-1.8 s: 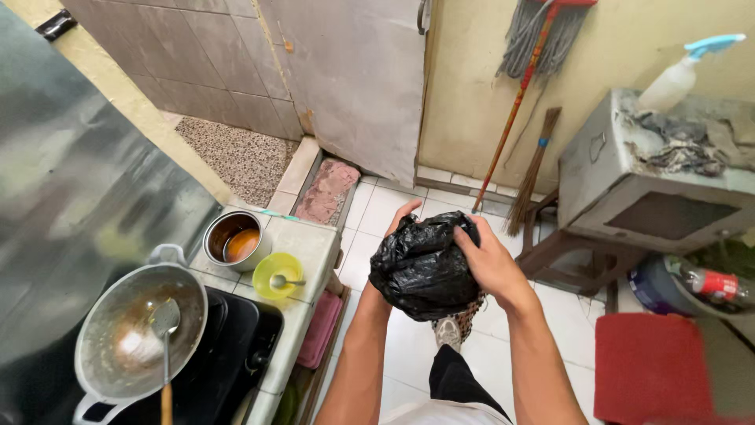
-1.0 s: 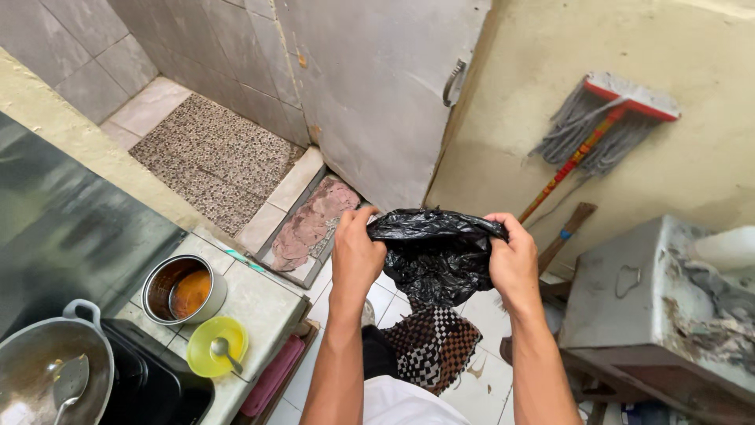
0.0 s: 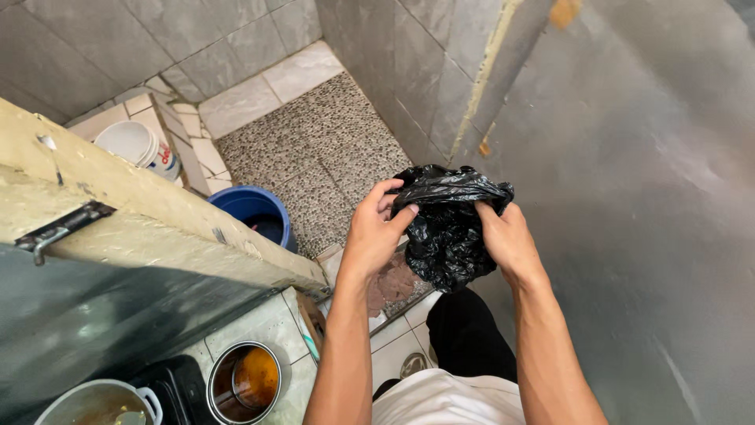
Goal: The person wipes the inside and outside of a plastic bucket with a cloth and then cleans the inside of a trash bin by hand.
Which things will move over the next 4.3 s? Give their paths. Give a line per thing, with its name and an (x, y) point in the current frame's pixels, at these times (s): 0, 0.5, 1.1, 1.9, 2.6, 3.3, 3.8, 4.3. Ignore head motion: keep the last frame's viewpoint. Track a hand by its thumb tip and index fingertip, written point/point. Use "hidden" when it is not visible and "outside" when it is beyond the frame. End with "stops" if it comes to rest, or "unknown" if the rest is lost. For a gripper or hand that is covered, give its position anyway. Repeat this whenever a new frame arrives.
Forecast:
black plastic bag: (451, 227) (398, 77) outside outside outside outside outside (73, 89)
left hand: (415, 210)/(406, 184) (371, 69)/(355, 66) outside outside outside outside outside (41, 101)/(32, 114)
right hand: (478, 200)/(467, 206) (416, 41)/(406, 57) outside outside outside outside outside (76, 72)/(76, 80)

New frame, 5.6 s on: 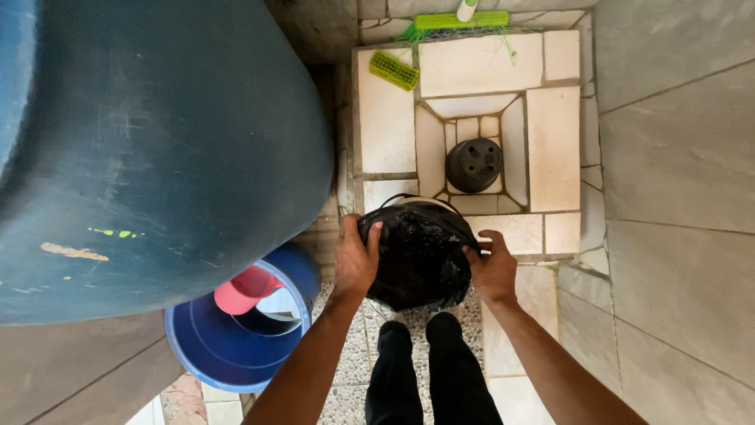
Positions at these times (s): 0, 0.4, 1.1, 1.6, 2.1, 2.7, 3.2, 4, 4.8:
black plastic bag: (420, 256) (416, 251) (414, 244) (411, 241) (415, 242) (418, 249) (409, 246) (413, 255) (412, 261)
left hand: (377, 224)/(360, 219) (387, 223)/(368, 219) (405, 266)/(413, 248) (399, 281)/(403, 253) (393, 272)/(399, 247) (383, 266)/(381, 231) (368, 233)/(364, 223) (388, 262)/(356, 259) (398, 317)/(363, 271)
right hand: (467, 248)/(480, 235) (455, 240)/(464, 224) (403, 279)/(404, 273) (417, 268)/(407, 254) (435, 282)/(423, 266) (465, 256)/(464, 229) (450, 240)/(454, 211) (453, 277)/(466, 259) (442, 308)/(460, 264)

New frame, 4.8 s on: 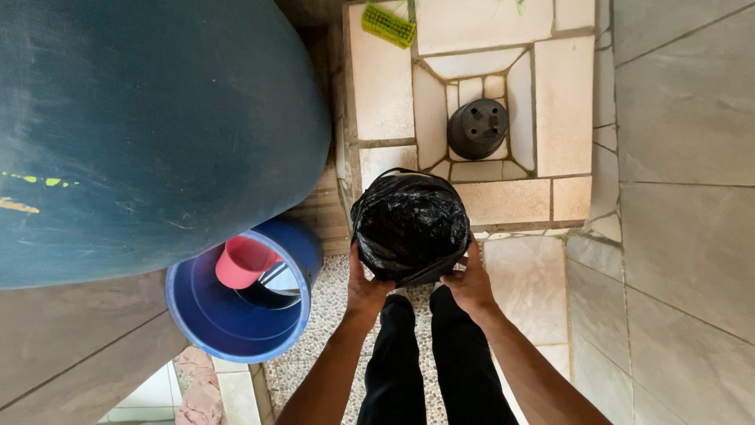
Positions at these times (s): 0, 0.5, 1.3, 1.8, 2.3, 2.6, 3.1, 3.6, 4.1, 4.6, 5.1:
black plastic bag: (410, 228) (411, 225) (408, 230) (413, 229) (419, 218) (418, 207) (419, 218) (417, 221) stops
left hand: (396, 285)/(360, 239) (374, 280)/(348, 242) (361, 199)/(363, 197) (364, 193)/(351, 196) (381, 235)/(366, 237) (407, 232)/(410, 216) (410, 202)/(395, 191) (406, 205)/(393, 190) (380, 178)/(378, 166) (361, 188)/(371, 185) (358, 227)/(362, 223)
right hand: (443, 276)/(462, 230) (443, 262)/(471, 219) (468, 229)/(461, 229) (481, 217)/(492, 220) (452, 220)/(457, 200) (431, 217)/(433, 201) (414, 221)/(415, 226) (424, 210)/(431, 194) (481, 182)/(491, 172) (468, 194)/(460, 198) (467, 236)/(458, 230)

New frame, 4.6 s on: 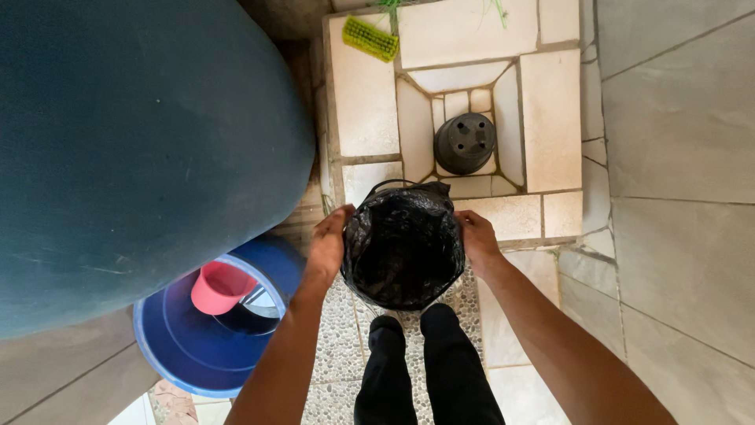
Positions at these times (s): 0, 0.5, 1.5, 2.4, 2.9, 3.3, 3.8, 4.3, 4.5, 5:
black plastic bag: (403, 247) (403, 247) (405, 248) (403, 246) (401, 245) (404, 243) (400, 245) (401, 264) stops
small white plastic bucket: (403, 249) (403, 249) (403, 249) (403, 249) (403, 249) (403, 249) (399, 250) (400, 268) stops
left hand: (342, 210)/(353, 205) (340, 250)/(344, 245) (339, 266)/(349, 263) (375, 290)/(370, 285) (379, 296)/(376, 289) (372, 290)/(363, 277) (355, 214)/(352, 206) (354, 230)/(356, 235) (349, 224)/(350, 227) (366, 255)/(348, 240)
right hand: (456, 213)/(448, 217) (456, 258)/(446, 251) (468, 263)/(450, 257) (456, 275)/(452, 269) (460, 257)/(455, 255) (451, 241)/(445, 234) (444, 192)/(437, 194) (432, 205)/(427, 211) (430, 207)/(428, 214) (464, 240)/(449, 247)

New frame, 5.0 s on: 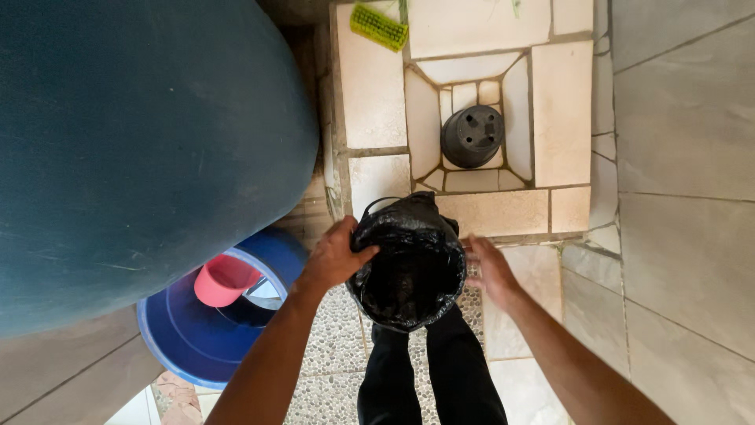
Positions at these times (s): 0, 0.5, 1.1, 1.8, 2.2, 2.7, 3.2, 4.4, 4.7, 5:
black plastic bag: (408, 262) (408, 193) (415, 212) (421, 235) (430, 226) (435, 222) (438, 226) (437, 235) (433, 236) (429, 237)
small white plastic bucket: (408, 267) (410, 198) (415, 219) (421, 238) (431, 228) (434, 226) (437, 230) (437, 240) (433, 241) (430, 242)
left hand: (374, 249)/(356, 234) (370, 224)/(361, 221) (401, 239)/(400, 224) (406, 231)/(401, 211) (401, 194)/(397, 163) (387, 191)/(398, 168) (389, 196)/(396, 168) (421, 243)/(425, 195) (419, 246)/(424, 203) (418, 245)/(435, 203)
right hand: (473, 234)/(457, 241) (468, 199)/(470, 186) (415, 256)/(416, 253) (414, 216)/(412, 203) (410, 217)/(418, 199) (380, 248)/(374, 242) (421, 231)/(429, 235) (431, 266)/(429, 253) (423, 253)/(421, 236) (422, 271)/(420, 272)

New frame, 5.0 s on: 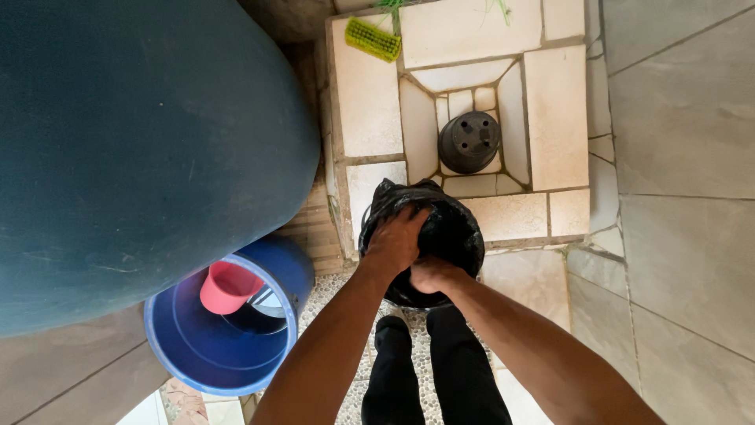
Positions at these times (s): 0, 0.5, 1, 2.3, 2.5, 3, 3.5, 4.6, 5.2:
black plastic bag: (425, 242) (413, 237) (410, 243) (414, 260) (417, 265) (418, 262) (416, 230) (413, 227) (416, 234)
small white plastic bucket: (425, 247) (413, 242) (410, 248) (414, 263) (417, 267) (418, 265) (416, 232) (413, 231) (416, 238)
left hand: (412, 249)/(428, 207) (384, 261)/(381, 258) (383, 225)/(387, 195) (372, 221)/(377, 205) (391, 217)/(379, 206) (381, 220)/(380, 208) (364, 220)/(359, 209) (371, 205)/(368, 195) (383, 203)/(378, 180)
right hand: (420, 276)/(418, 277) (433, 257)/(424, 238) (435, 229)/(433, 204) (448, 223)/(446, 215) (467, 218)/(454, 219) (472, 207)/(469, 211) (479, 222)/(460, 227) (451, 214)/(468, 194) (444, 209)/(443, 175)

